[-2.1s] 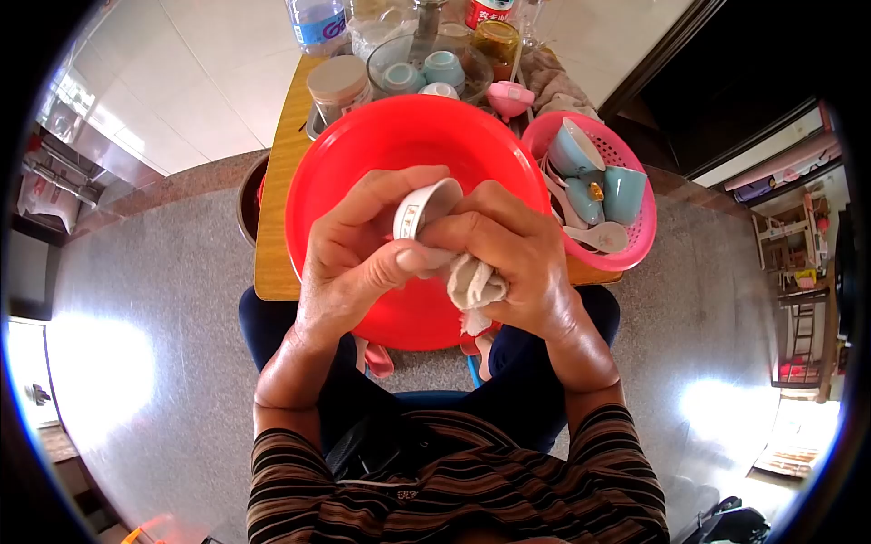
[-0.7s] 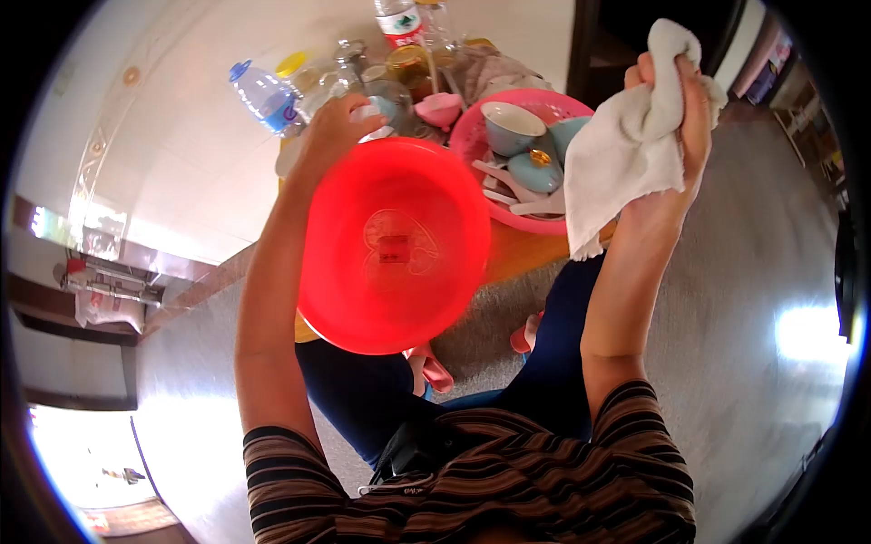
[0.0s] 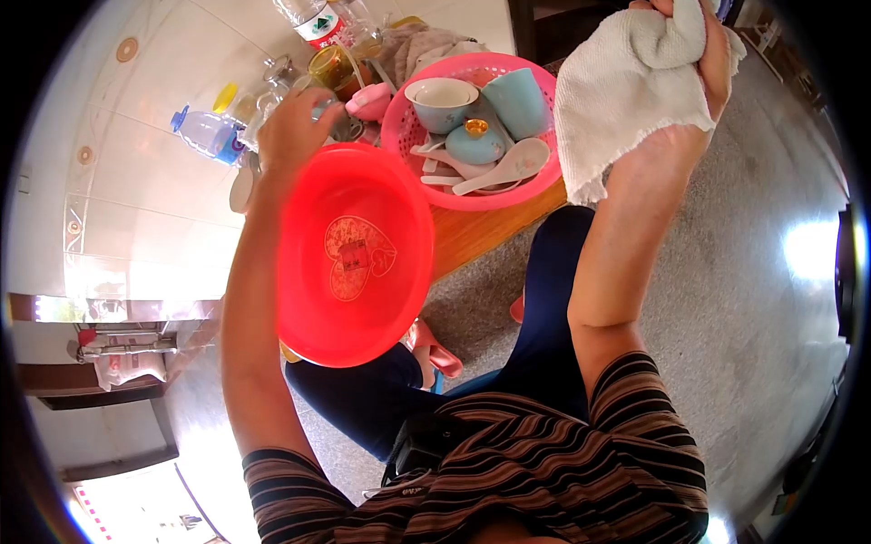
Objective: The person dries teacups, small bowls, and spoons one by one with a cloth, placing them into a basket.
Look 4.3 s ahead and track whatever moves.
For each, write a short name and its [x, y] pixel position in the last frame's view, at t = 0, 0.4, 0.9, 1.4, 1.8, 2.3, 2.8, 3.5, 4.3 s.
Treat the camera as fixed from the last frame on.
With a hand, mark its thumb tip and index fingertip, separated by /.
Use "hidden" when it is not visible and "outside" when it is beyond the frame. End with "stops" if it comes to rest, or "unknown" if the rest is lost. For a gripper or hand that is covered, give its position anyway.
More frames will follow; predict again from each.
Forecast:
white drying cloth: [629, 95] [610, 87] [592, 80] [351, 109] [284, 201] [285, 288] [265, 233] [297, 221] [311, 293]
small light blue teacup: hidden hidden [439, 99] [361, 162] [292, 233] hidden hidden [288, 251] [239, 291]
left hand: [339, 111]/[323, 101] [444, 106]/[432, 100] [443, 106]/[434, 104] [355, 112]/[368, 95] [263, 238]/[284, 203] [273, 285]/[281, 241] [263, 248]/[275, 212] [259, 245]/[278, 202] [253, 293]/[258, 243]
right hand: [706, 14]/[684, 4] outside outside [351, 115]/[342, 90] [291, 236]/[268, 189] [283, 275]/[269, 259] [281, 247]/[249, 215] [294, 242]/[286, 205] [315, 293]/[285, 277]

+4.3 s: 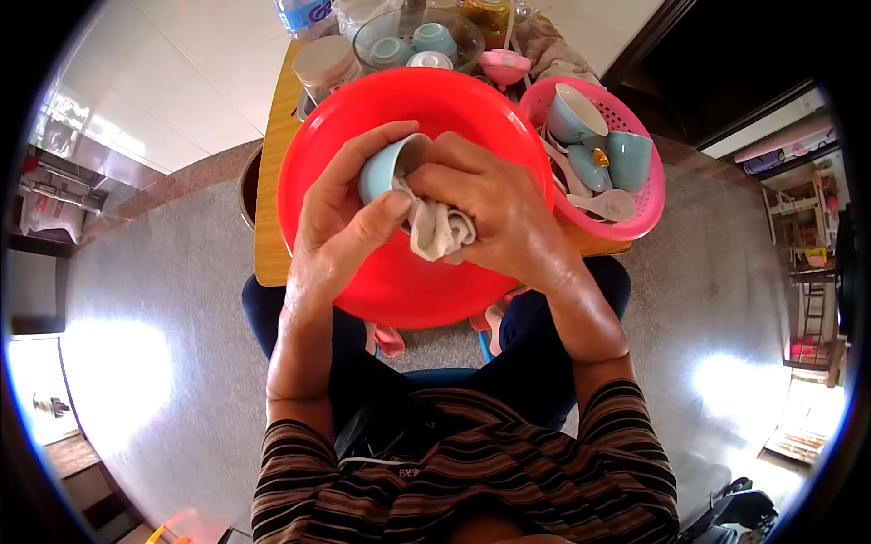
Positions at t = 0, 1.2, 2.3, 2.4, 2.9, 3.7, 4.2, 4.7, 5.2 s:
white drying cloth: [435, 224] [428, 205] [664, 140] [720, 156] [765, 221] [773, 231] [639, 177] [537, 115] [483, 127]
small light blue teacup: [389, 170] [392, 177] [375, 65] [375, 19] [405, 45] [392, 50] stops
light blue bowl with white interior: [576, 114] [576, 114] [576, 114] [576, 114] [576, 114] [576, 116] [532, 116] [422, 126] [412, 156]
left hand: [405, 186]/[404, 124] [398, 192]/[408, 140] [411, 63]/[373, 31] [410, 27]/outside [408, 58]/[410, 30] [564, 132]/[568, 121] [511, 149]/[521, 122] [351, 136]/[425, 89] [436, 217]/[447, 194]
right hand: [429, 226]/[417, 187] [428, 194]/[428, 168] [639, 129]/[662, 97] [685, 142]/[716, 116] [782, 195]/[792, 194] [799, 208]/[808, 197] [640, 171]/[665, 127] [498, 165]/[513, 72] [427, 204]/[469, 84]

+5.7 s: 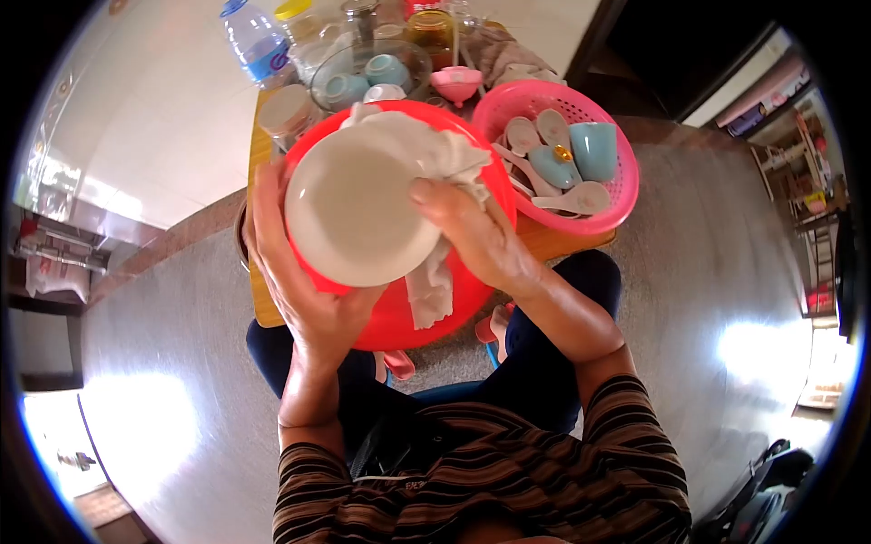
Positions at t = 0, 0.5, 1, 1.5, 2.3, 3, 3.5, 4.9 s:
white drying cloth: [442, 170] [434, 175] [388, 198] [414, 258] [430, 272] [416, 271] [586, 156] [746, 180]
light blue bowl with white interior: [363, 204] [341, 211] [376, 250] [381, 244] [381, 242] [381, 250] [343, 125] [398, 60]
left hand: [393, 238]/[272, 181] [393, 271]/[298, 186] [432, 297]/[370, 181] [433, 301]/[384, 182] [428, 297]/[378, 179] [432, 313]/[386, 184] [366, 166]/[312, 101] [412, 61]/[372, 30]
right hand: [418, 178]/[396, 192] [398, 192]/[399, 180] [391, 235]/[380, 172] [405, 268]/[372, 237] [433, 277]/[392, 253] [407, 268]/[370, 237] [561, 184]/[565, 130] [782, 197]/[784, 166]

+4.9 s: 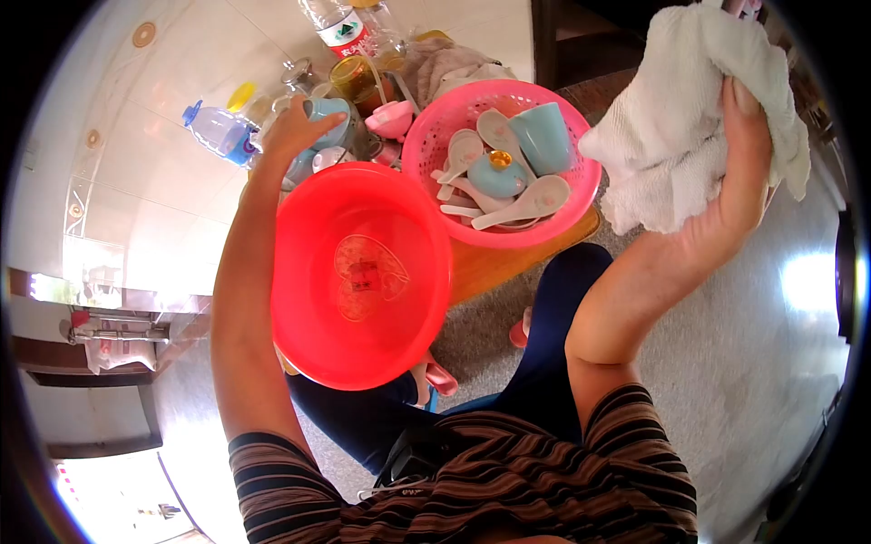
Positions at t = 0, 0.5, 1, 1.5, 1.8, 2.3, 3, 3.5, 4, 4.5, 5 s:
white drying cloth: [680, 122] [719, 154] [681, 125] [298, 240] [320, 202] [289, 251] [349, 181] [338, 208] [319, 323] [296, 306] [463, 123]
light blue tea pitcher: [542, 139] [546, 137] [498, 90] [343, 279] [289, 215] [278, 257] [306, 231] [312, 267] [274, 272] [264, 269] [227, 158]
left hand: [340, 118]/[301, 101] [542, 129]/[534, 107] [488, 72]/[497, 72] [288, 314]/[291, 242] [248, 263]/[271, 218] [309, 308]/[308, 261] [332, 289]/[307, 267] [357, 332]/[254, 235] [314, 330]/[238, 242] [200, 283]/[245, 249] [226, 150]/[206, 147]
right hand: [745, 128]/[742, 70] [770, 164]/[784, 104] [737, 77]/[728, 37] [304, 291]/[308, 275] [292, 275]/[295, 210] [299, 303]/[258, 263] [330, 230]/[302, 202] [311, 237]/[293, 198] [291, 381]/[299, 319] [313, 330]/[286, 324] [407, 145]/[412, 113]

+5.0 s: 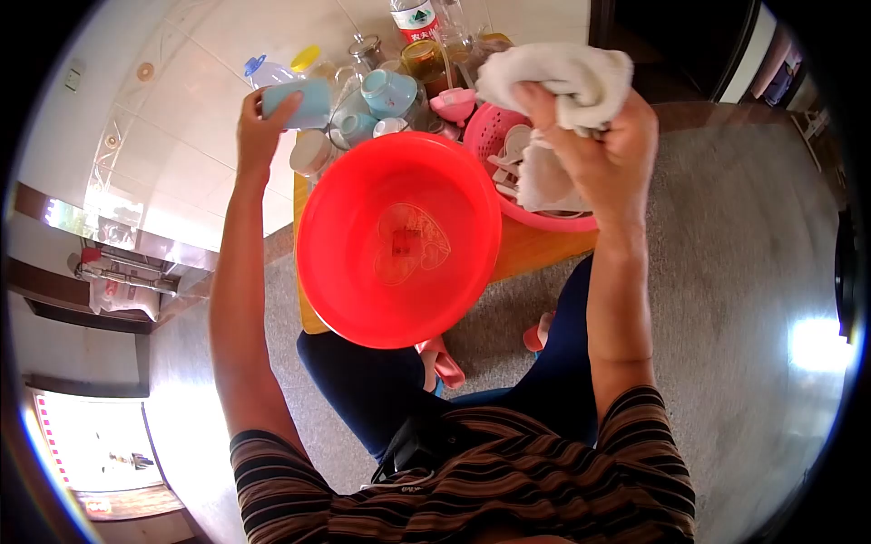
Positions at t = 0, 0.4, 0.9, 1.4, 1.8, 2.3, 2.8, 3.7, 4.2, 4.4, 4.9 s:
white drying cloth: [561, 95] [622, 88] [682, 95] [709, 119] [626, 108] [462, 128] [384, 200] [397, 176] [424, 144] [437, 133] [401, 160]
light blue tea pitcher: [297, 103] [338, 104] [353, 123] stops
light blue lid with gold knob: [551, 166] [551, 166] [551, 166] [555, 165] [534, 116] [406, 159] hidden hidden [384, 140] [392, 167] [406, 222]
left hand: [300, 94]/[274, 90] [344, 98]/[317, 80] [360, 113]/[332, 89] [568, 160]/[554, 142] [543, 133]/[533, 107] [420, 190]/[422, 150] [435, 254]/[427, 227] [443, 244]/[439, 218] [370, 174]/[401, 141] [408, 192]/[400, 149] [442, 242]/[431, 201]
right hand: [512, 102]/[522, 78] [583, 79]/[601, 55] [667, 75]/[684, 59] [728, 75]/[730, 59] [675, 62]/[649, 52] [433, 127]/[422, 140] [387, 215]/[386, 177] [398, 187]/[407, 165] [408, 166]/[426, 119] [418, 154]/[420, 117] [386, 193]/[391, 176]

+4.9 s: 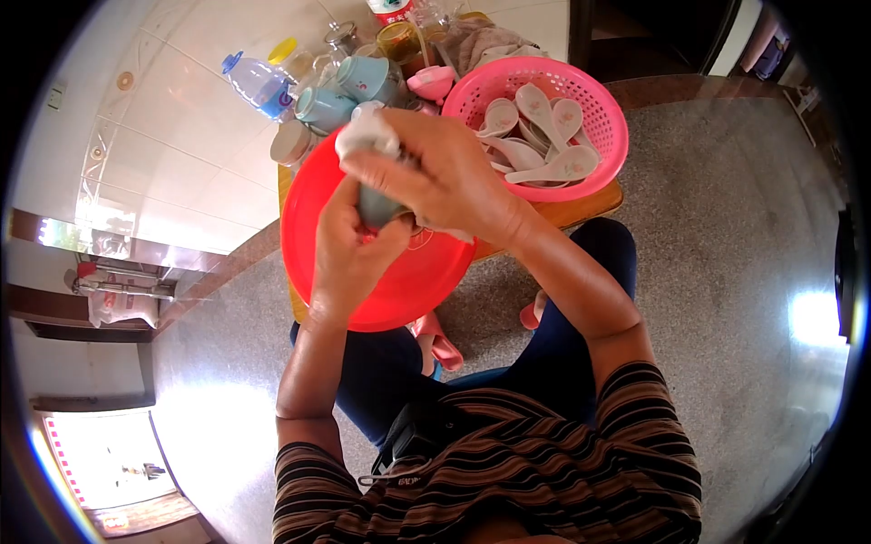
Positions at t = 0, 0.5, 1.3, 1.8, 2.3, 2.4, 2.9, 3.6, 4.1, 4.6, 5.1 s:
white drying cloth: [367, 136] [410, 107] [345, 174] [394, 139] [598, 59] [610, 59] [632, 61] [687, 83] [662, 86] [645, 87] [349, 152]
light blue lid with gold knob: [381, 200] [384, 172] [352, 171] [340, 171] hidden hidden hidden hidden [368, 106] [368, 106] hidden
left hand: [417, 217]/[405, 176] [398, 191]/[388, 155] [291, 174]/[337, 144] [302, 150]/[334, 139] [371, 96]/[348, 65] [374, 100]/[353, 68] [373, 106]/[348, 62] [378, 95]/[352, 65] [502, 134]/[476, 132] [483, 123]/[472, 130] [349, 160]/[377, 151]
right hand: [353, 170]/[360, 153] [388, 110]/[374, 109] [345, 200]/[343, 174] [371, 156]/[385, 157] [608, 6]/[578, 8] [617, 6]/[589, 4] [657, 6]/[633, 0] [750, 57]/[713, 27] [724, 37]/[699, 26] [704, 30]/[679, 16] [349, 165]/[356, 125]

